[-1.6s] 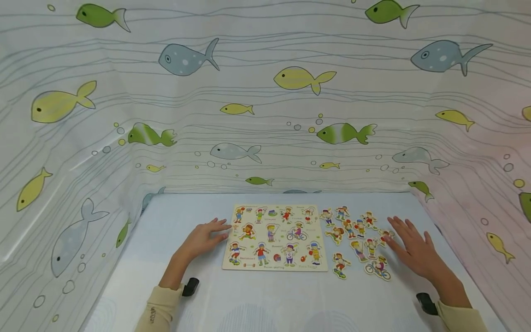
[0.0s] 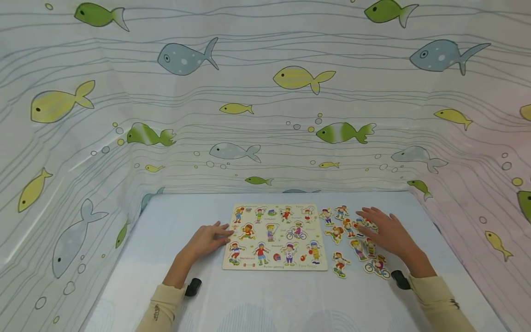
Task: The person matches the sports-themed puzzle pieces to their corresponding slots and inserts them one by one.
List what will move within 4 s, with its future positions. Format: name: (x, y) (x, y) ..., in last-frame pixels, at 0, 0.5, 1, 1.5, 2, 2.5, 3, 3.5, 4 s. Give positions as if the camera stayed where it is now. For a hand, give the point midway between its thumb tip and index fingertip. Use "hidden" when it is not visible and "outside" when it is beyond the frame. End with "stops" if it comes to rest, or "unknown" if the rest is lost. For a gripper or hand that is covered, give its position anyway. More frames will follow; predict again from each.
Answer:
puzzle piece of child in purple cap and white shirt: (327, 218) (327, 218) (327, 218) (327, 218) (327, 218) (327, 217) (326, 215) (324, 217) (313, 222)
right hand: (354, 223) (340, 218) (329, 217) (323, 218) (324, 217) (324, 217) (324, 215) (319, 217) (308, 223)

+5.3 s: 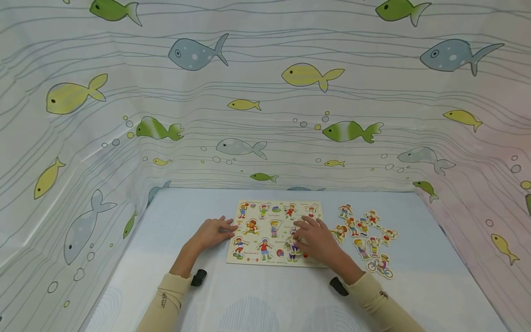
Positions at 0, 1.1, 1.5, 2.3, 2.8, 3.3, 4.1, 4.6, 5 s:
puzzle piece of child in purple cap and white shirt: (295, 239) (294, 249) stops
right hand: (290, 244) (288, 251) (288, 251) (290, 247) (297, 238) (307, 228) (326, 214) (336, 210) (340, 209)

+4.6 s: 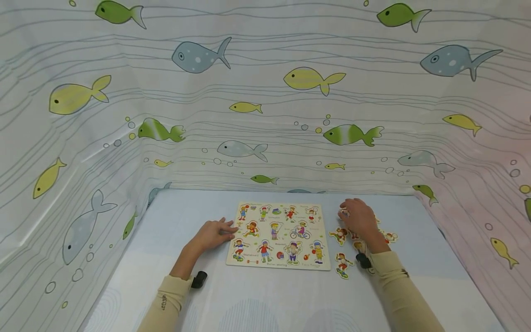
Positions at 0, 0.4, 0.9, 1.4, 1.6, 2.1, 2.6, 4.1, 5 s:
puzzle piece of roller skater in blue helmet: (344, 213) (344, 213) (345, 214) (344, 215) (343, 215) (336, 216) (328, 217) (291, 232) (271, 246)
right hand: (336, 212) (341, 212) (341, 214) (341, 215) (340, 215) (333, 214) (323, 216) (286, 233) (264, 243)

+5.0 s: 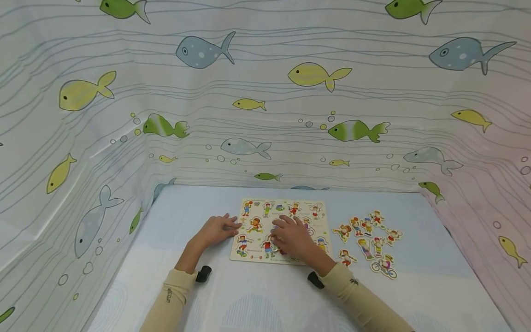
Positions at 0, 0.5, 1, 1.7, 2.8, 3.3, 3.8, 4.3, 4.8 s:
right hand: (267, 240) (262, 245) (261, 248) (271, 239) (297, 229) (310, 226) (321, 227) (332, 230) (337, 233)

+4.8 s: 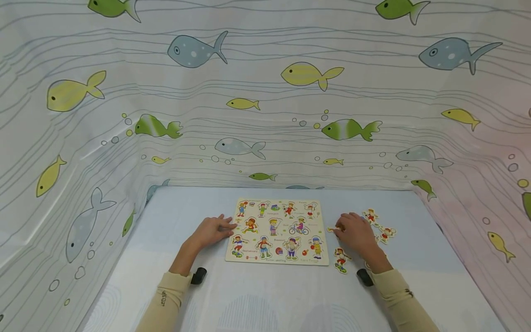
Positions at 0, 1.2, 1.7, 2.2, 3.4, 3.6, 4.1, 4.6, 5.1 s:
puzzle piece of running child in yellow: (337, 229) (326, 227) (306, 224) (290, 223) (259, 226) (253, 226) (249, 226) stops
right hand: (332, 232) (320, 229) (301, 226) (286, 225) (253, 226) (249, 227) (244, 228) stops

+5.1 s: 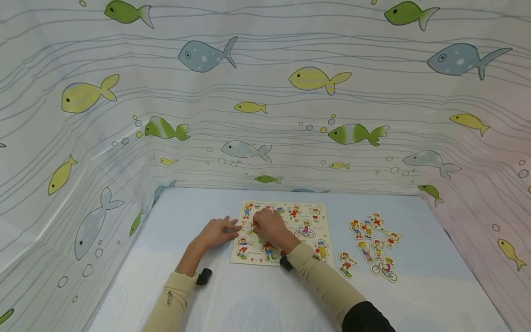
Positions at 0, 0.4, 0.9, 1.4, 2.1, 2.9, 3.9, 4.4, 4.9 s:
puzzle piece of red-haired child with ball: (356, 229) (356, 229) (356, 229) (356, 229) (356, 229) hidden (356, 228) (354, 229) (338, 227)
right hand: (249, 230) (253, 228) (267, 229) (277, 229) (301, 226) (330, 224) (351, 230) (349, 229) (335, 226)

